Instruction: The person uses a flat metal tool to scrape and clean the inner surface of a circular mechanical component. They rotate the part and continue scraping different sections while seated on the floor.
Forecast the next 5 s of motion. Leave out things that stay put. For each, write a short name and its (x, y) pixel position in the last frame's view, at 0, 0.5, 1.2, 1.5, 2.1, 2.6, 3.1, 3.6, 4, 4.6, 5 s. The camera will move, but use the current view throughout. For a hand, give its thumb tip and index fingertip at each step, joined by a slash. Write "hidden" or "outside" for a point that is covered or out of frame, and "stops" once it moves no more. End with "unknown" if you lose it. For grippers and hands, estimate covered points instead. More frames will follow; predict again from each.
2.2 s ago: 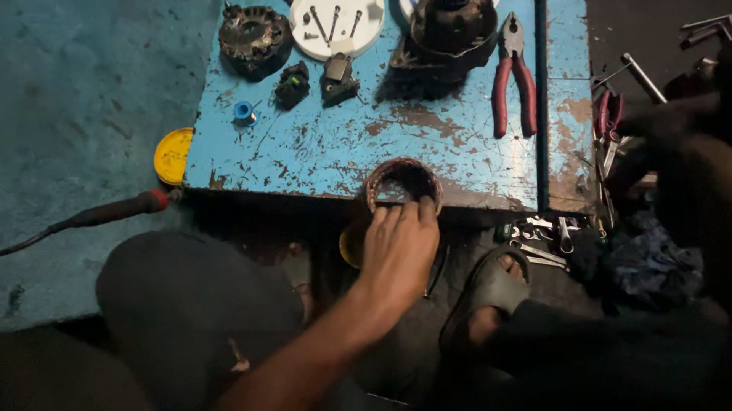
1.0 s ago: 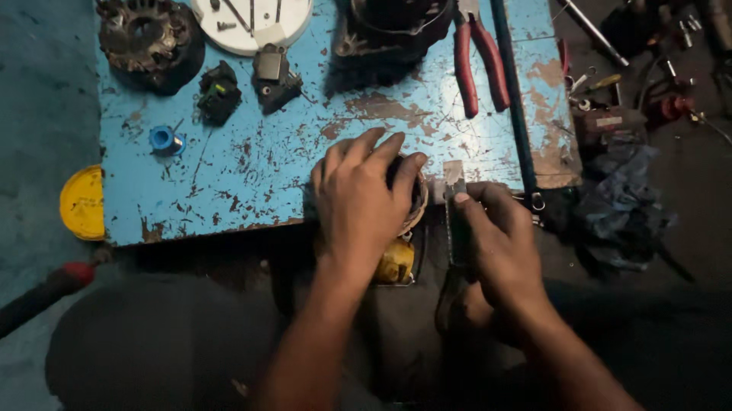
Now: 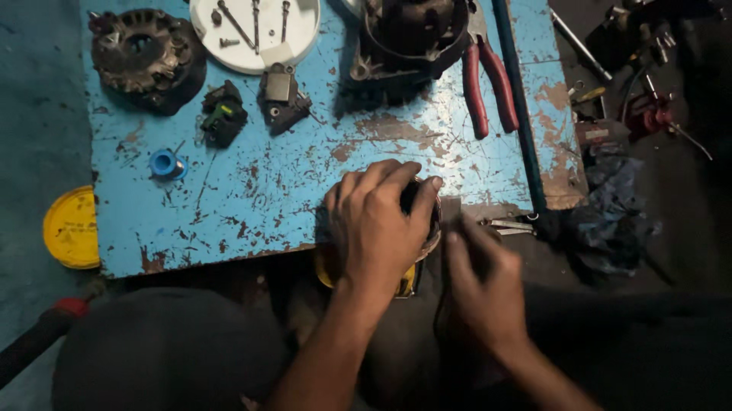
flat metal scraper blade: (450, 234) (456, 233) (452, 254) (473, 247) (441, 259) (435, 267) (424, 271) (416, 271) (414, 270) (433, 258) (416, 270)
left hand: (436, 181)/(415, 165) (444, 184)/(422, 167) (444, 181)/(422, 166) (448, 194)/(421, 163) (438, 187)/(423, 158) (453, 194)/(428, 162) (451, 189)/(419, 173) (458, 200)/(430, 172) (451, 201)/(440, 191) stops
right hand: (452, 231)/(459, 208) (457, 248)/(465, 212) (455, 258)/(470, 211) (473, 252)/(482, 232) (449, 244)/(451, 253) (449, 243)/(449, 256) (442, 255)/(442, 276) (435, 254)/(429, 270) (432, 256)/(429, 269) (439, 256)/(436, 265) (434, 259)/(439, 266)

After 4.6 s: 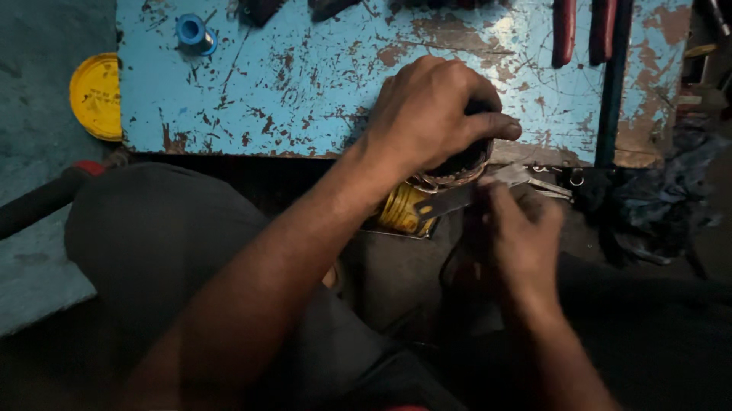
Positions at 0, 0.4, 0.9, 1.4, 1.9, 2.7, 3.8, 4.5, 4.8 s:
flat metal scraper blade: (469, 194) (446, 205) (468, 189) (465, 190) (472, 182) (489, 169) (510, 181) (510, 134) (502, 150)
right hand: (478, 192)/(470, 203) (470, 195)/(472, 205) (493, 187)/(503, 194) (496, 183)/(508, 181) (507, 173)/(514, 161) (509, 167)/(510, 154) (519, 171)/(516, 167) (507, 149)/(508, 140) (502, 161)/(501, 151)

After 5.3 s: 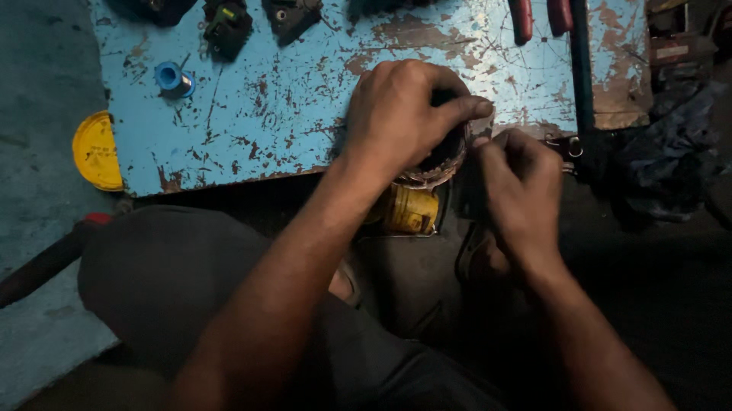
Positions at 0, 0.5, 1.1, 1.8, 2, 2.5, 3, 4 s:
copper-wound stator ring: (428, 143) (426, 141) (429, 140) (425, 138) (429, 137) (437, 137) stops
flat metal scraper blade: (475, 160) (478, 177) (475, 175) (473, 172) (460, 185) (448, 182) (462, 179) (462, 176)
left hand: (482, 106)/(467, 97) (480, 102)/(465, 93) (481, 104)/(465, 96) (487, 103)/(472, 93) (488, 103)/(474, 93) (499, 98)/(483, 84) (490, 101)/(480, 92) (491, 98)/(481, 87)
right hand: (485, 140)/(490, 165) (496, 159)/(494, 158) (492, 149)/(477, 157) (482, 140)/(479, 161) (481, 148)/(476, 164) (480, 155)/(481, 156) (485, 143)/(475, 152) (486, 138)/(473, 139)

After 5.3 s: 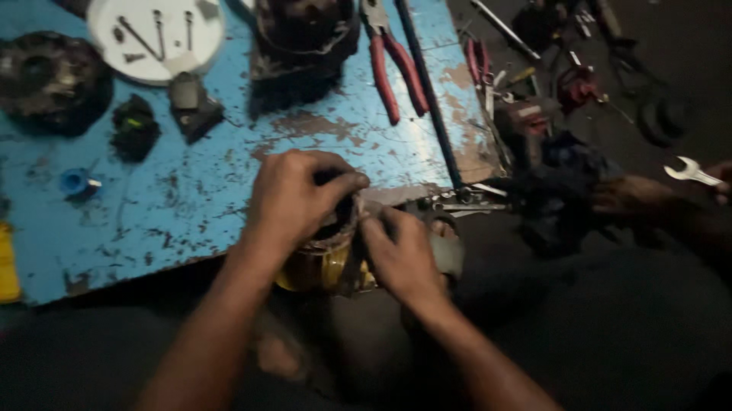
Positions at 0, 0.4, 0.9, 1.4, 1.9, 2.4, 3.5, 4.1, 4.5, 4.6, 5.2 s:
long steel wrench: hidden hidden hidden hidden hidden hidden (569, 154) (573, 161) (583, 147) hidden hidden
right hand: (362, 213)/(365, 209) (366, 216)/(365, 221) (373, 214)/(384, 204) (385, 205)/(397, 197) (492, 190)/(483, 194) (459, 180)/(469, 175) (516, 171)/(514, 178) (521, 170)/(517, 178) (532, 165)/(511, 175) (530, 163)/(504, 171) (381, 219)/(380, 230)

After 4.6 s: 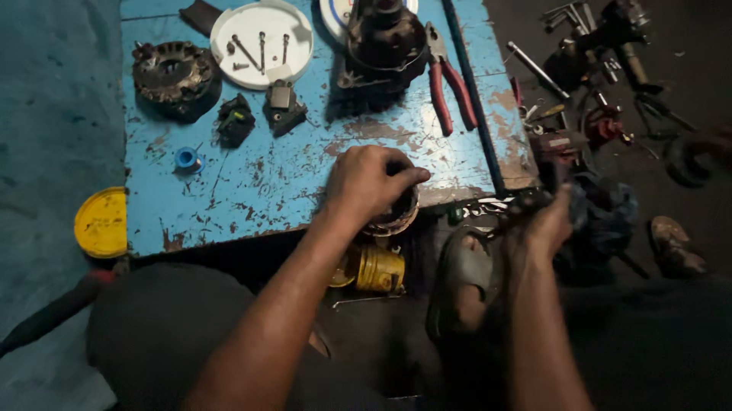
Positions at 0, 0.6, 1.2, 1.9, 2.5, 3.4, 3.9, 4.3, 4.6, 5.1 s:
copper-wound stator ring: (387, 202) (383, 203) (383, 207) (385, 206) (383, 205) (396, 190) (399, 189) (396, 194) (389, 192) (396, 196)
flat metal scraper blade: hidden (418, 246) (426, 234) (428, 227) (424, 225) (468, 227) (484, 224) (477, 207) (433, 220) (425, 220)
left hand: (425, 176)/(410, 169) (422, 177)/(408, 170) (414, 174)/(408, 171) (402, 159)/(399, 164) (401, 159)/(398, 164) (424, 220)/(408, 149) (412, 228)/(392, 144) (418, 239)/(383, 150) (419, 236)/(388, 145) (414, 214)/(404, 153)
right hand: (568, 182)/(541, 188) (434, 216)/(430, 227) (429, 205)/(426, 206) (426, 200)/(430, 201) (427, 198)/(428, 204) (482, 193)/(469, 199) (484, 221)/(490, 196) (473, 182)/(474, 172) (439, 200)/(439, 194) (429, 203)/(430, 198)

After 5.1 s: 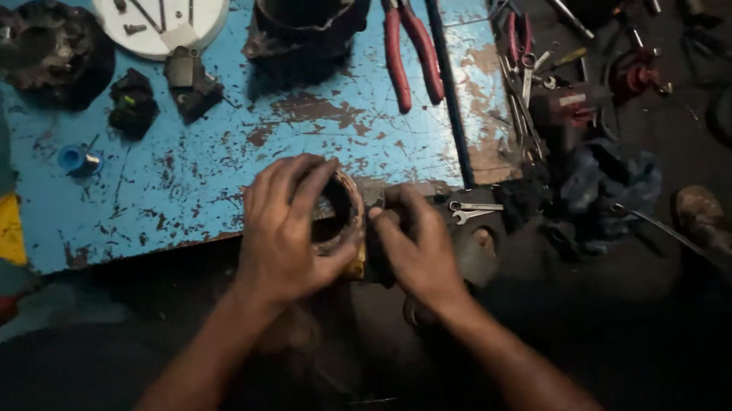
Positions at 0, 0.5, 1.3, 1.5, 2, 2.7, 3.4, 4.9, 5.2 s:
copper-wound stator ring: (325, 212) (322, 200) (337, 191) (337, 184) (323, 197) (321, 194) (313, 201) (322, 199) (319, 197)
flat metal scraper blade: (374, 232) (385, 243) (433, 187) (650, 70) (382, 225) (371, 207) (364, 208) (374, 220) (373, 214)
left hand: (354, 230)/(330, 158) (351, 237)/(340, 144) (349, 235)/(330, 135) (341, 245)/(315, 121) (338, 169)/(320, 137) (346, 167)/(328, 142) (337, 167)/(325, 149) (342, 165)/(327, 146) (342, 163)/(330, 144)
right hand: (378, 211)/(383, 202) (384, 221)/(391, 209) (464, 151)/(468, 147) (691, 101)/(685, 90) (388, 199)/(388, 207) (374, 183)/(387, 180) (364, 184)/(372, 177) (372, 186)/(379, 182) (375, 185)/(382, 181)

